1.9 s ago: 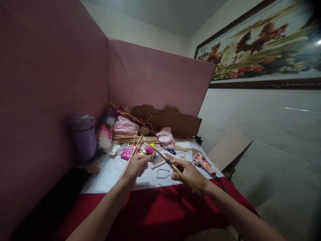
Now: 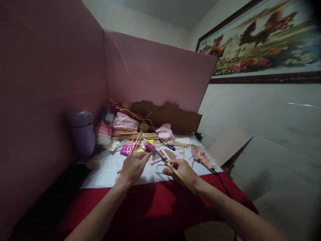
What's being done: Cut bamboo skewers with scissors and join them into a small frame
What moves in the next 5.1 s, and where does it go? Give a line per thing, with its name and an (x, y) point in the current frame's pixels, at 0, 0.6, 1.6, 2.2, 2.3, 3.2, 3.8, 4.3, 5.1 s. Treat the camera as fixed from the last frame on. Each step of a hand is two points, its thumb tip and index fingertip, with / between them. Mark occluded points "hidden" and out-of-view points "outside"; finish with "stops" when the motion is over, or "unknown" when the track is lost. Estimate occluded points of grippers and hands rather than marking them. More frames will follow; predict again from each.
gold-handled scissors: (172, 169) (172, 170) (170, 168) (167, 168) (167, 168) (166, 167) (164, 166) (167, 165) (171, 157)
bamboo skewer: (148, 155) (147, 153) (148, 154) (147, 158) (147, 158) (146, 153) (145, 153) (146, 154) (133, 147)
right hand: (162, 170)/(168, 174) (158, 169)/(164, 174) (161, 173)/(161, 163) (161, 173)/(161, 167) (161, 173)/(161, 167) (156, 171)/(158, 163) (157, 171)/(158, 157) (158, 169)/(159, 157) (172, 158)/(174, 157)

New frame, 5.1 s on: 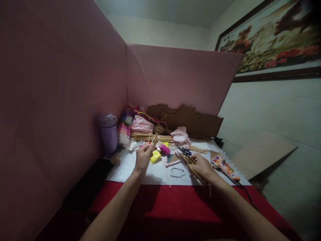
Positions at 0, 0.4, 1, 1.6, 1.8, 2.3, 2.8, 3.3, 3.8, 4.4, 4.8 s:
bamboo skewer: (150, 147) (152, 148) (163, 156) (161, 157) (158, 156) (151, 149) (151, 149) (129, 163) hidden hidden hidden
short bamboo skewer piece: hidden hidden hidden hidden hidden (169, 146) (165, 149) (169, 173) (169, 173) (160, 158) (162, 159)
left hand: (156, 143)/(156, 150) (158, 145)/(159, 152) (165, 156)/(163, 159) (164, 156)/(161, 161) (161, 154)/(159, 159) (156, 145)/(156, 151) (158, 147)/(156, 153) (133, 158)/(136, 159) (132, 158)/(133, 159) (163, 151)/(161, 157) (134, 157)/(130, 160)
right hand: (188, 162)/(190, 161) (184, 161)/(185, 160) (174, 153)/(174, 154) (173, 155)/(175, 158) (169, 153)/(171, 157) (172, 147)/(171, 149) (166, 142)/(166, 149) (164, 159)/(165, 160) (168, 161)/(164, 163) (158, 157)/(158, 160) (160, 153)/(161, 158)

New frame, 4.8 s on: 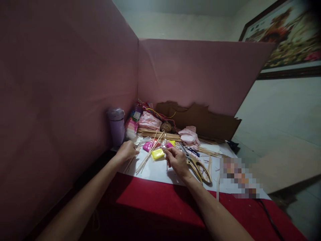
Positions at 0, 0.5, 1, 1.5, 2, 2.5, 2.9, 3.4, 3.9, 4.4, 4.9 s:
bamboo skewer: (131, 161) (146, 155) (155, 131) (164, 134) stops
left hand: (139, 151)/(135, 154) (151, 152)/(148, 153) (158, 143)/(153, 143) (168, 148)/(163, 148) (169, 150)/(165, 150) (169, 151)/(165, 149) (169, 151)/(166, 149) (169, 150)/(165, 151) (168, 143)/(168, 144) stops
right hand: (165, 149)/(166, 155) (167, 149)/(167, 155) (168, 147)/(168, 151) (165, 152)/(165, 153) (166, 152)/(164, 155) (165, 154)/(165, 156) (165, 154)/(164, 156) (163, 156)/(163, 157) (165, 159)/(164, 160) (163, 159)/(163, 161) (163, 159)/(165, 163)

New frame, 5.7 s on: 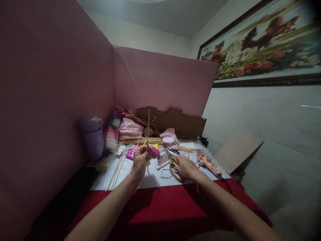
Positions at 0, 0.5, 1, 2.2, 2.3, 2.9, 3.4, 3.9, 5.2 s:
gold-handled scissors: (174, 163) (179, 160) (181, 166) (173, 161) (173, 161) (173, 163) (172, 165) (172, 167) (171, 169)
short bamboo skewer piece: (148, 158) (149, 160) (149, 160) (144, 165) (144, 165) hidden hidden hidden hidden
bamboo skewer: (148, 142) (155, 147) (154, 147) (153, 152) stops
left hand: (152, 147)/(150, 152) (157, 150)/(155, 156) (154, 150)/(155, 156) (155, 153)/(157, 156) (155, 154)/(157, 156) (154, 155)/(155, 158) (154, 154)/(154, 159) (154, 157)/(152, 162) (155, 153)/(149, 161)
right hand: (175, 166)/(177, 162) (177, 161)/(177, 156) (175, 174)/(175, 167) (166, 166)/(166, 164) (167, 166)/(166, 163) (164, 170)/(166, 168) (164, 172)/(165, 167) (165, 179)/(164, 167) (163, 181)/(163, 166)

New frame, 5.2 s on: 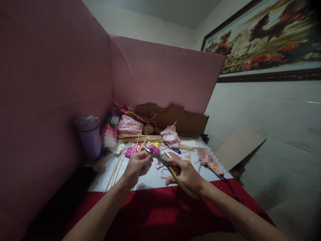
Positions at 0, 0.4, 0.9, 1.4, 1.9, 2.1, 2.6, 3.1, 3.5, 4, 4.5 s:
gold-handled scissors: (172, 171) (171, 172) (172, 165) (168, 161) (174, 161) stops
short bamboo skewer piece: hidden hidden (136, 166) hidden hidden hidden hidden (138, 166) (113, 162) hidden hidden
bamboo skewer: (154, 154) (154, 155) (142, 151) (151, 152) (155, 158) (155, 158) (155, 158) (154, 153) (158, 151) (177, 146) hidden
bamboo skewer: hidden hidden hidden hidden hidden hidden hidden hidden (136, 160) (136, 160) (138, 152)
short bamboo skewer piece: hidden hidden hidden hidden hidden hidden hidden (138, 177) (112, 167) hidden hidden
left hand: (155, 155)/(149, 162) (155, 164)/(147, 166) (147, 151)/(144, 155) (152, 152)/(148, 160) (154, 160)/(152, 165) (153, 159)/(151, 165) (155, 158)/(150, 165) (142, 145)/(143, 151) (120, 154)/(123, 153) (122, 154)/(120, 153) (137, 155)/(135, 157)
right hand: (164, 184)/(164, 167) (164, 189)/(163, 170) (165, 169)/(167, 160) (165, 156)/(166, 158) (160, 156)/(157, 153) (160, 156)/(158, 154) (156, 156)/(159, 159) (154, 163)/(148, 163) (157, 157)/(149, 154) (174, 149)/(168, 145) (169, 147)/(171, 150)

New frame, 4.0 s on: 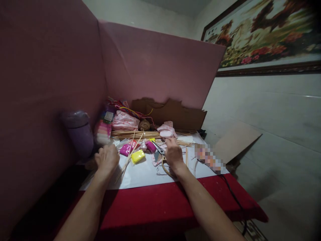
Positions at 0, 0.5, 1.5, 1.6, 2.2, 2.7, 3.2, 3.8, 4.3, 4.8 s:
bamboo skewer: (130, 155) (132, 150) (165, 139) (166, 140) (166, 138) (167, 137) (157, 136) stops
short bamboo skewer piece: hidden hidden (107, 165) (106, 164) (121, 150) (143, 157) (149, 159) (147, 157) stops
left hand: (115, 151)/(114, 151) (131, 153)/(129, 154) (116, 154)/(118, 155) (114, 157)/(115, 156) (124, 141)/(121, 145) (145, 148)/(143, 152) (153, 156)/(150, 158) (152, 162)/(152, 165) (149, 162)/(151, 165) (144, 164)/(147, 163)
right hand: (170, 145)/(164, 142) (165, 144)/(167, 147) (159, 146)/(157, 155) (158, 147)/(156, 156) (158, 150)/(156, 158) (158, 148)/(157, 156) (151, 152)/(149, 155) (149, 155)/(148, 157) (151, 155)/(150, 158) (151, 154)/(151, 158)

